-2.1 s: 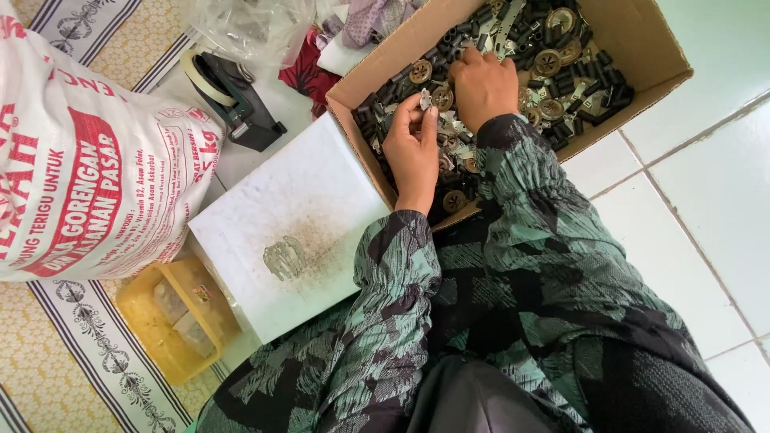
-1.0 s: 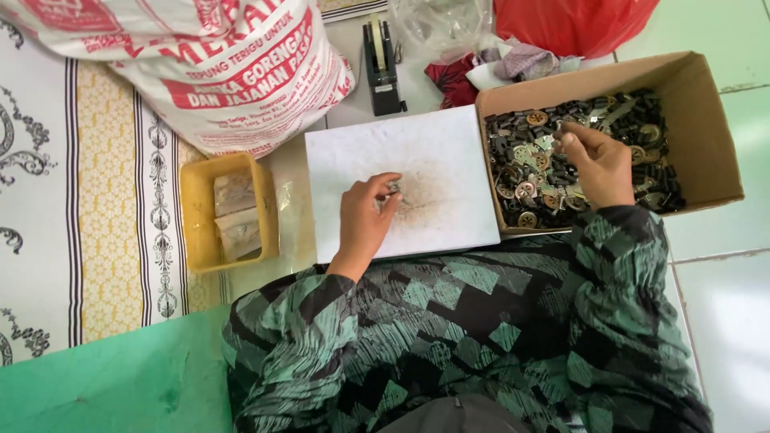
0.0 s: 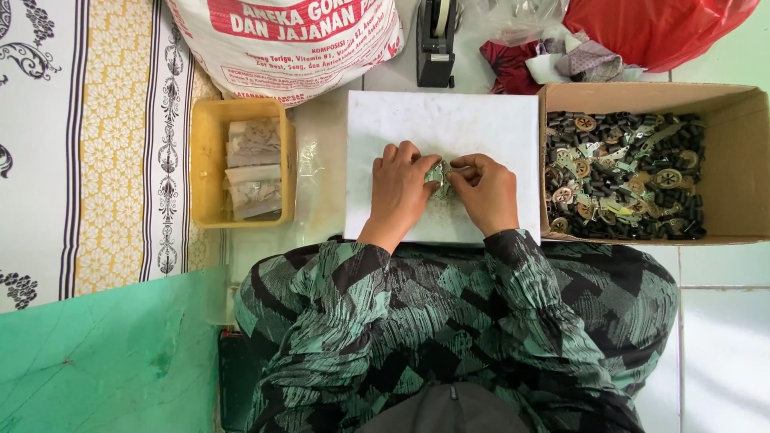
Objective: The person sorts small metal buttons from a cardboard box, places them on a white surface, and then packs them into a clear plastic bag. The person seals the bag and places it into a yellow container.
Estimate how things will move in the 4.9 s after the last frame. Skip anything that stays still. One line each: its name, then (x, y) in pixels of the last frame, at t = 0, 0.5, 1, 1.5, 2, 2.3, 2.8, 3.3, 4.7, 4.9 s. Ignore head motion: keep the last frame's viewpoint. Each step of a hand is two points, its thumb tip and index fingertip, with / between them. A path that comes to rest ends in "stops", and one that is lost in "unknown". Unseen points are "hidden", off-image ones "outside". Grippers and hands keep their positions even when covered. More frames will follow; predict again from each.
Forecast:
small flat metal piece: hidden hidden hidden hidden hidden hidden hidden hidden (635, 148) (654, 161)
curved flat metal piece: hidden hidden hidden hidden hidden hidden hidden hidden (602, 163) (623, 149)
left hand: (433, 183)/(435, 163) (402, 134)/(400, 112) (572, 196)/(577, 176) (582, 191)/(582, 167) (573, 183)/(600, 166) (569, 173)/(564, 140) (573, 177)/(574, 172) (553, 153)/(578, 130) (628, 159)/(643, 135) (639, 178)/(658, 151)
right hand: (452, 175)/(455, 165) (553, 161)/(553, 152) (654, 167)/(655, 162) (646, 199)/(632, 168) (649, 194)/(663, 174) (635, 191)/(650, 161) (633, 191)/(623, 179) (577, 164)/(569, 159) (629, 169)/(631, 169) (652, 160)/(659, 157)

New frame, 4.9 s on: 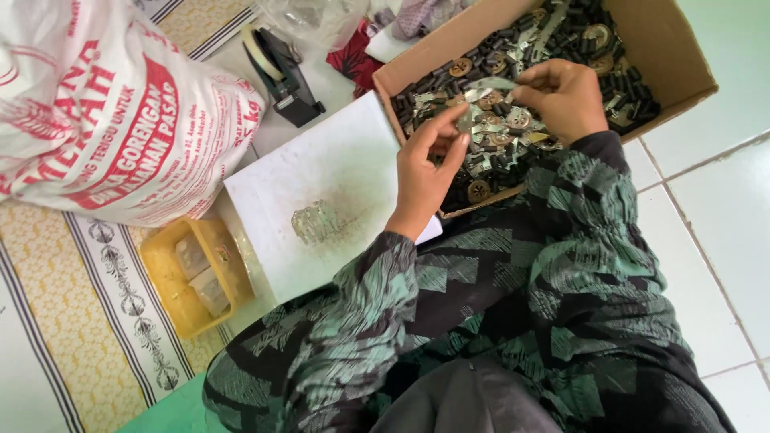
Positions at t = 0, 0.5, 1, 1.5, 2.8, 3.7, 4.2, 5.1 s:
small flat metal piece: (467, 118) (296, 244) hidden hidden hidden hidden hidden hidden
curved flat metal piece: (496, 84) (365, 177) (345, 212) (337, 233) hidden (347, 225) stops
left hand: (466, 141)/(463, 107) (299, 250)/(295, 235) (338, 237)/(332, 219) (317, 233)/(313, 216) (391, 231)/(388, 205) (493, 147)/(477, 139) (487, 148)/(484, 115) (478, 126)/(480, 116)
right hand: (513, 89)/(518, 83) (387, 194)/(382, 184) (361, 234)/(347, 217) (348, 256)/(337, 240) (548, 88)/(547, 76) (559, 111)/(562, 105) (523, 142)/(533, 135) (527, 134)/(532, 133)

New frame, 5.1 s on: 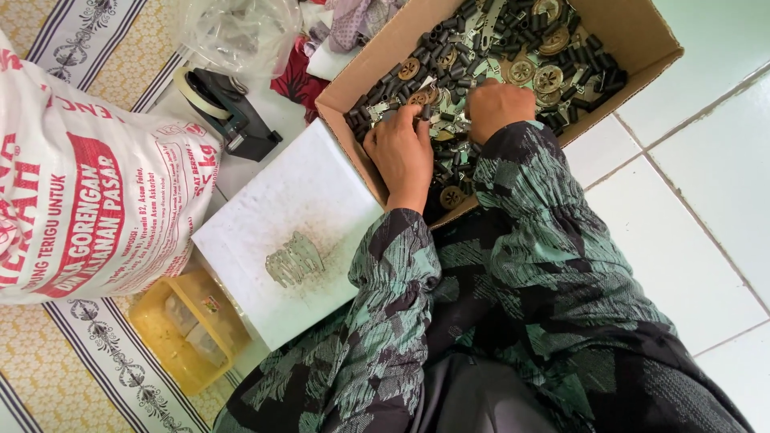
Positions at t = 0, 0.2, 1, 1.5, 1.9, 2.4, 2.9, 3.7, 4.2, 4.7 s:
pair of curved metal pieces: hidden hidden (479, 92) (445, 109) (450, 97) (310, 256) (299, 268) (301, 259) (304, 256) (292, 258)
left hand: (423, 124)/(422, 114) (418, 126)/(427, 108) (433, 122)/(435, 109) (434, 118)/(441, 110) (444, 116)/(432, 80) (251, 305)/(225, 286) (311, 263)/(261, 241) (257, 261)/(222, 247) (310, 262)/(288, 242) (291, 252)/(268, 241)
right hand: (477, 120)/(484, 117) (470, 124)/(477, 113) (476, 88)/(476, 82) (453, 106)/(451, 104) (462, 77)/(462, 72) (317, 240)/(304, 218) (295, 256)/(283, 240) (321, 257)/(306, 231) (323, 257)/(306, 231) (306, 266)/(288, 240)

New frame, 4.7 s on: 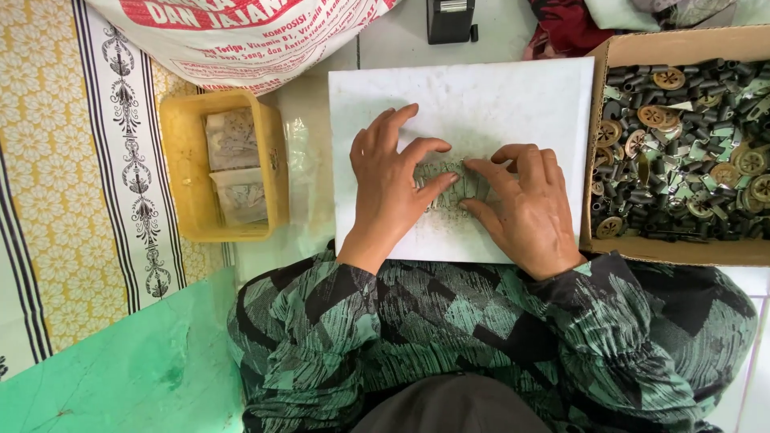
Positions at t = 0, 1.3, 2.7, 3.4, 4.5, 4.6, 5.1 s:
pair of curved metal pieces: (472, 184) (488, 191) (551, 195) stops
left hand: (452, 173)/(443, 147) (425, 153)/(421, 132) (605, 205)/(601, 183) (642, 190)/(651, 177) (645, 181)/(650, 176) stops
right hand: (467, 199)/(474, 163) (492, 195)/(498, 165) (686, 193)/(669, 177) (702, 136)/(721, 112) (641, 132)/(657, 123) (612, 136)/(618, 136) (671, 122)/(665, 107)

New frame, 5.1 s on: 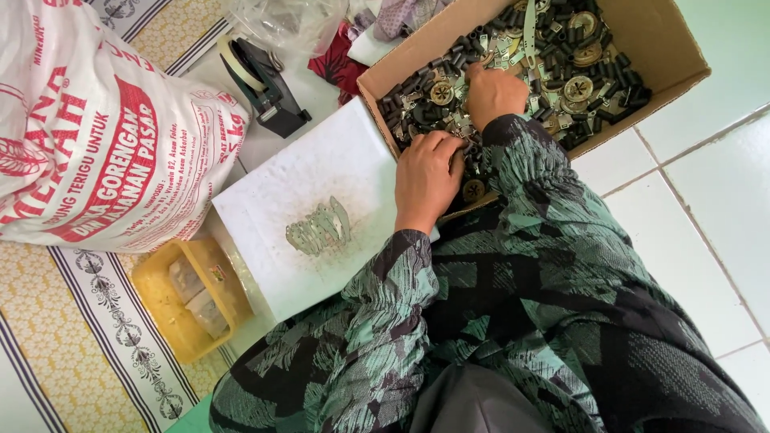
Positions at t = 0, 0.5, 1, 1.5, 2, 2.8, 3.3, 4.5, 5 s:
left hand: (459, 154)/(460, 145) (441, 139)/(447, 107) (444, 138)/(450, 110) (446, 140)/(456, 120) (449, 139)/(458, 121) (452, 144)/(460, 128) (451, 143)/(461, 129) (445, 139)/(458, 124) (444, 139)/(459, 124)
right hand: (488, 87)/(479, 77) (467, 125)/(464, 105) (509, 79)/(508, 74) (488, 122)/(474, 123) (508, 114)/(497, 92) (545, 67)/(540, 63) (498, 124)/(486, 123) (508, 121)/(502, 117) (521, 114)/(536, 119)

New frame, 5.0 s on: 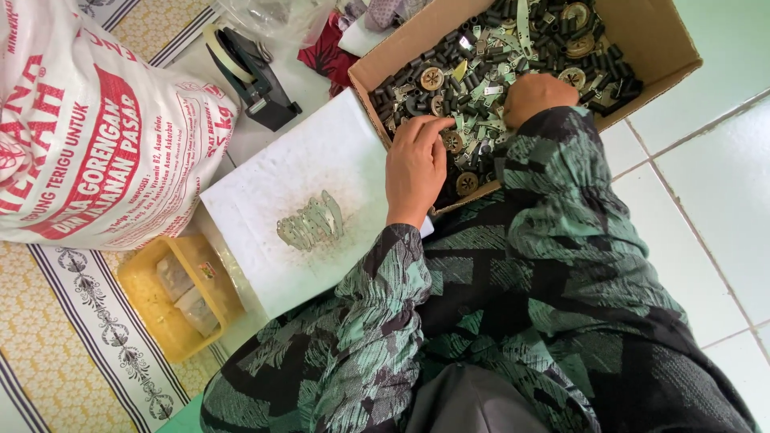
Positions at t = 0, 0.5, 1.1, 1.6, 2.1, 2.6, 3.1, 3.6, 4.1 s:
dark flat metal piece: hidden hidden (448, 119) (448, 116) (364, 233) (282, 265) (296, 240) (316, 232) (310, 236)
left hand: (435, 137)/(450, 122) (436, 137)/(451, 123) (449, 135)/(442, 100) (449, 134)/(446, 96) (327, 252)/(310, 217) (264, 269)/(248, 253) (270, 263)/(252, 247) (269, 263)/(254, 248) (252, 265)/(240, 251)
right hand: (512, 111)/(527, 117) (504, 116)/(496, 126) (454, 127)/(459, 128) (457, 119)/(447, 114) (357, 219)/(353, 210) (272, 258)/(270, 252) (279, 233)/(263, 225) (319, 245)/(306, 222) (312, 246)/(301, 224)

